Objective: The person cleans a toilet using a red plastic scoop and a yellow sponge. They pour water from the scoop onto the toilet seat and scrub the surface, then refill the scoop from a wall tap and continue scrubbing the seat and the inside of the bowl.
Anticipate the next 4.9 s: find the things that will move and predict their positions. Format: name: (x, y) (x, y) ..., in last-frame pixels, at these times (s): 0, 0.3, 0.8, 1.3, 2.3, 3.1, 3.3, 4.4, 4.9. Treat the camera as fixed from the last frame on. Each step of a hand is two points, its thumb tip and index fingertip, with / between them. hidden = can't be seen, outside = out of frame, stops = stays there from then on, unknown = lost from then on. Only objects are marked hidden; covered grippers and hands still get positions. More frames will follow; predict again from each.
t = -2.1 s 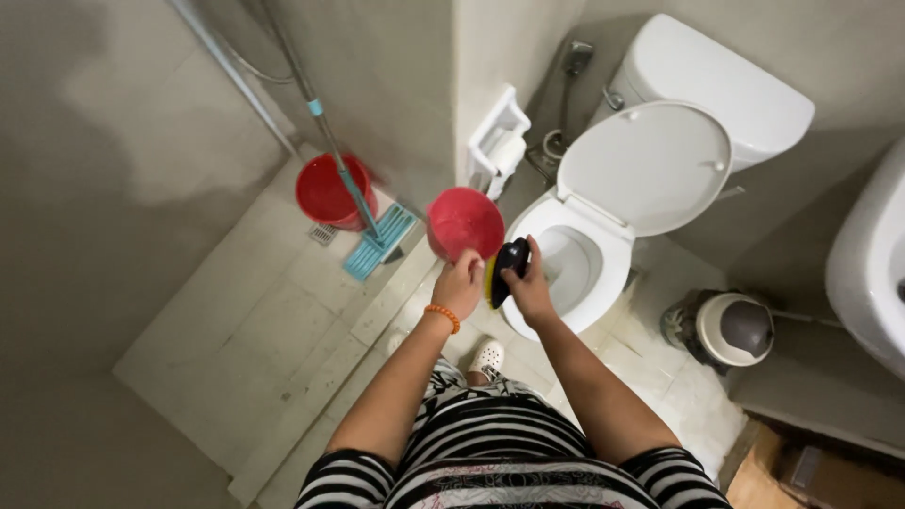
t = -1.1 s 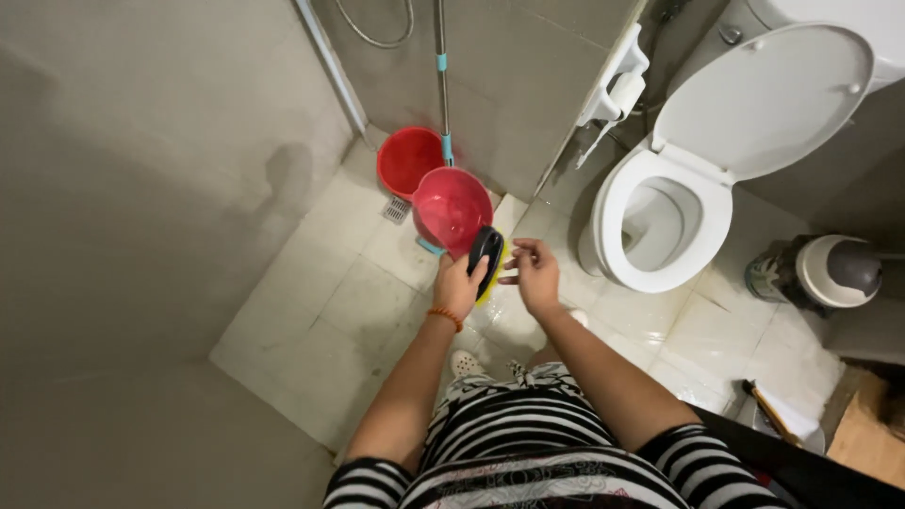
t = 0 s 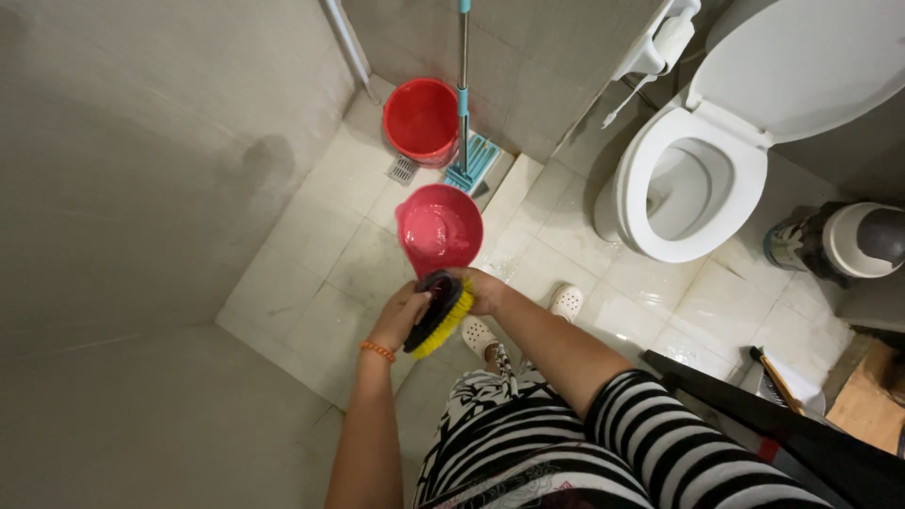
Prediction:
red plastic scoop: (440, 230) (450, 219) (462, 271) (517, 182) (723, 284) (829, 339) (834, 349) outside outside
black and yellow scrub brush: (438, 314) (378, 296) (406, 273) (450, 255) (716, 308) (838, 347) (847, 347) outside outside
left hand: (425, 293)/(427, 300) (375, 285)/(373, 280) (406, 269)/(402, 265) (444, 255)/(437, 251) (651, 300)/(635, 292) (750, 320)/(728, 307) (759, 320)/(736, 305) (866, 326)/(843, 309) outside
right hand: (440, 273)/(426, 280) (445, 256)/(435, 262) (468, 251)/(471, 252) (523, 183)/(526, 193) (701, 316)/(700, 327) (799, 369)/(792, 374) (798, 375)/(789, 378) (795, 316)/(827, 304) (855, 316)/(876, 302)

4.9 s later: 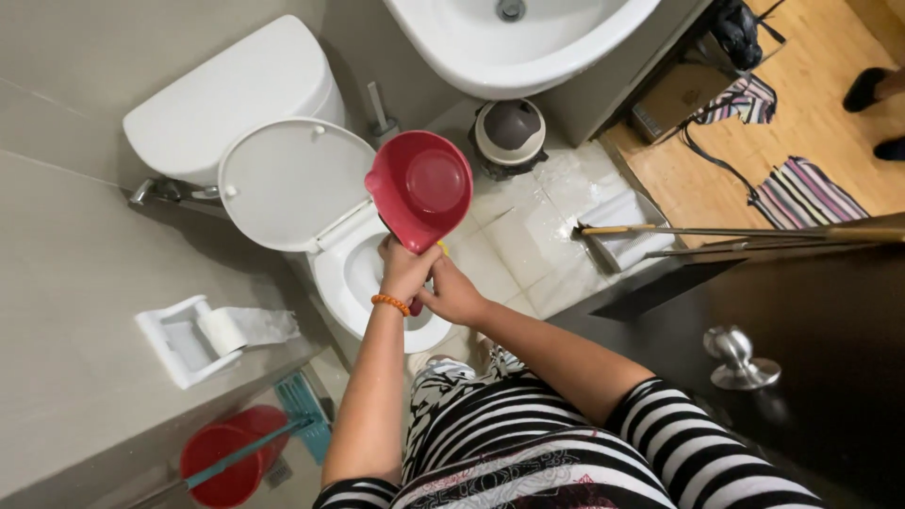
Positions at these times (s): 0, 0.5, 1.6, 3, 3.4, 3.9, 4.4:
red plastic scoop: (420, 191) (408, 168) outside outside outside outside (392, 99)
black and yellow scrub brush: (421, 243) (386, 210) outside outside stops
left hand: (436, 249)/(430, 237) (421, 226)/(413, 218) (487, 13)/(476, 25) outside outside (491, 4)/(492, 29) (413, 137)/(421, 153)
right hand: (413, 291)/(420, 260) (398, 264)/(401, 232) (499, 39)/(492, 18) outside outside outside (423, 127)/(437, 108)

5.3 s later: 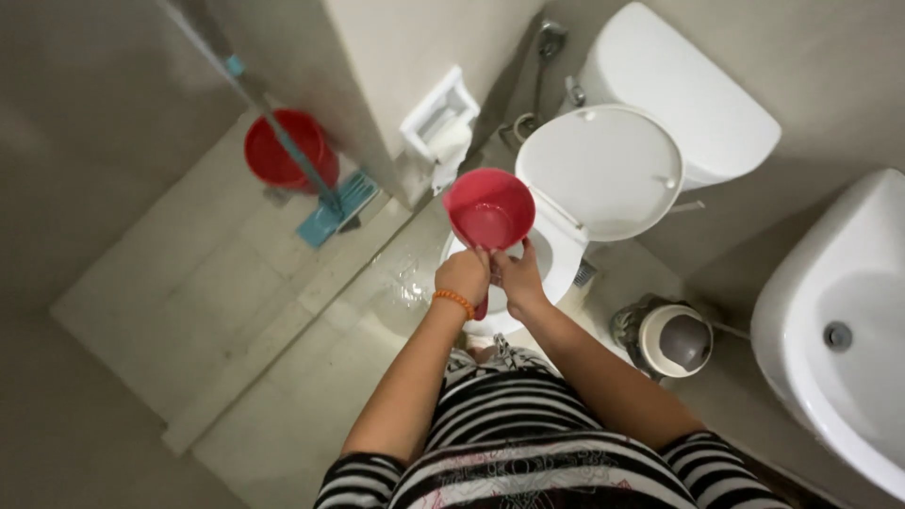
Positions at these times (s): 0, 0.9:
red plastic scoop: (489, 212) (377, 198)
left hand: (483, 245)/(480, 268) (380, 230)/(380, 248)
right hand: (496, 248)/(522, 235) (390, 233)/(419, 218)

